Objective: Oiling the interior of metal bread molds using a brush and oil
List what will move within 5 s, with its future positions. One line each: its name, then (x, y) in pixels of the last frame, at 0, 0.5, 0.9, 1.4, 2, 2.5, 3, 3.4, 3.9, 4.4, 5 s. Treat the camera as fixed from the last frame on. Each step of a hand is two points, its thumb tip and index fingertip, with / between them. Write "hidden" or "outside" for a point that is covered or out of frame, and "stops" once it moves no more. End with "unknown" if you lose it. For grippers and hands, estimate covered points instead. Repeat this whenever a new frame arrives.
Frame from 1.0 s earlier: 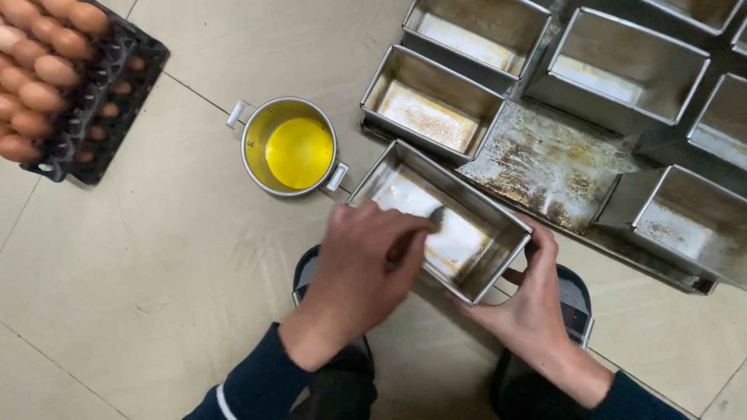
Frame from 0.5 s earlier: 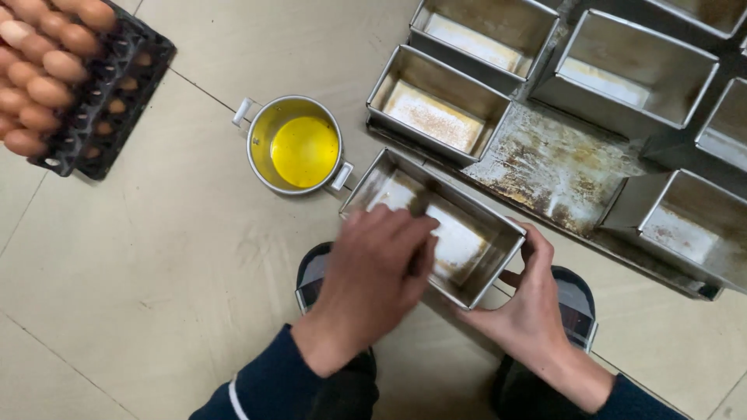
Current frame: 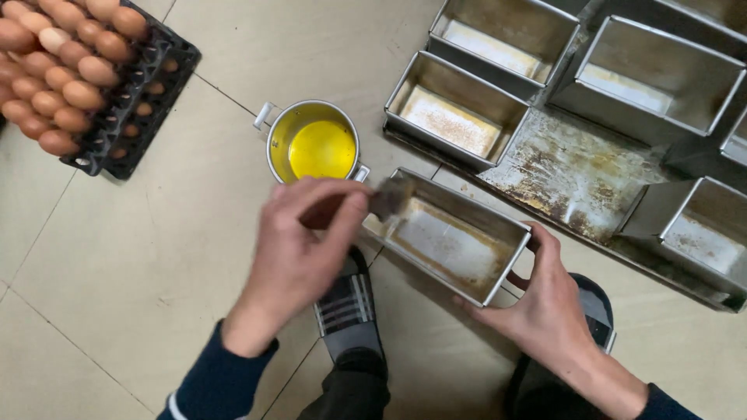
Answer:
rectangular metal bread mold: (449, 237) (458, 232) (458, 230) (453, 233) (455, 246) (456, 259) (464, 255) (463, 248) (456, 255) (458, 250) (460, 243)
brown-handled pastry brush: (360, 205) (307, 141) (263, 122) (308, 167) (399, 238) (419, 231) (405, 227) (414, 246) (411, 239) (410, 238) (428, 249)
left hand: (366, 202)/(375, 189) (307, 136)/(308, 136) (261, 118)/(266, 110) (307, 166)/(315, 158) (416, 232)/(419, 227) (401, 262)/(428, 250) (404, 269)/(424, 253) (430, 241)/(429, 242) (419, 230)/(422, 230) (418, 229)/(416, 241) (434, 250)/(429, 248)
right hand: (462, 309)/(530, 222) (469, 302)/(540, 220) (468, 296)/(539, 219) (468, 299)/(532, 218) (472, 314)/(524, 203) (475, 326)/(512, 199) (489, 319)/(527, 195) (488, 317)/(527, 195) (475, 321)/(518, 195) (482, 318)/(520, 192) (494, 316)/(503, 192)

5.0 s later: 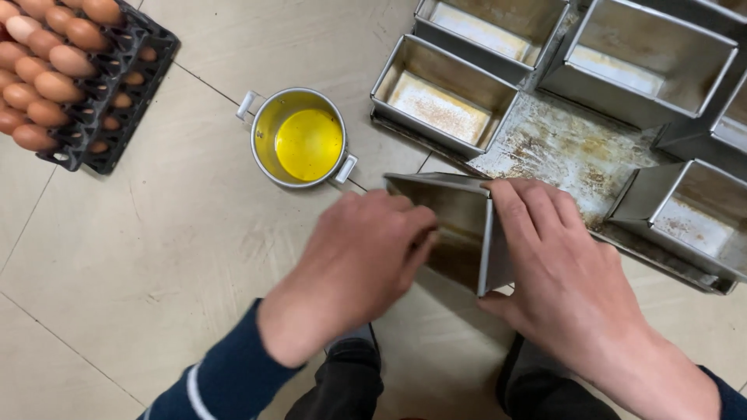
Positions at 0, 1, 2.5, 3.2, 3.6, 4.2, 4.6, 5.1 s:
rectangular metal bread mold: (451, 231) (441, 227) (459, 220) (552, 103) (550, 103) (568, 99) (558, 109) (552, 124)
brown-handled pastry brush: (418, 238) (417, 235) (372, 196) (594, 197) (591, 198) (603, 208) (591, 211) (284, 134)
left hand: (424, 238)/(419, 237) (415, 234)/(414, 230) (393, 188)/(397, 185) (587, 274)/(622, 229) (604, 277)/(636, 217) (602, 304)/(646, 243) (564, 290)/(620, 244) (281, 129)/(288, 118)
right hand: (486, 304)/(493, 179) (485, 302)/(488, 178) (479, 292)/(534, 179) (570, 195)/(683, 173) (608, 199)/(692, 178) (552, 225)/(704, 168) (591, 195)/(686, 173) (535, 211)/(653, 151)

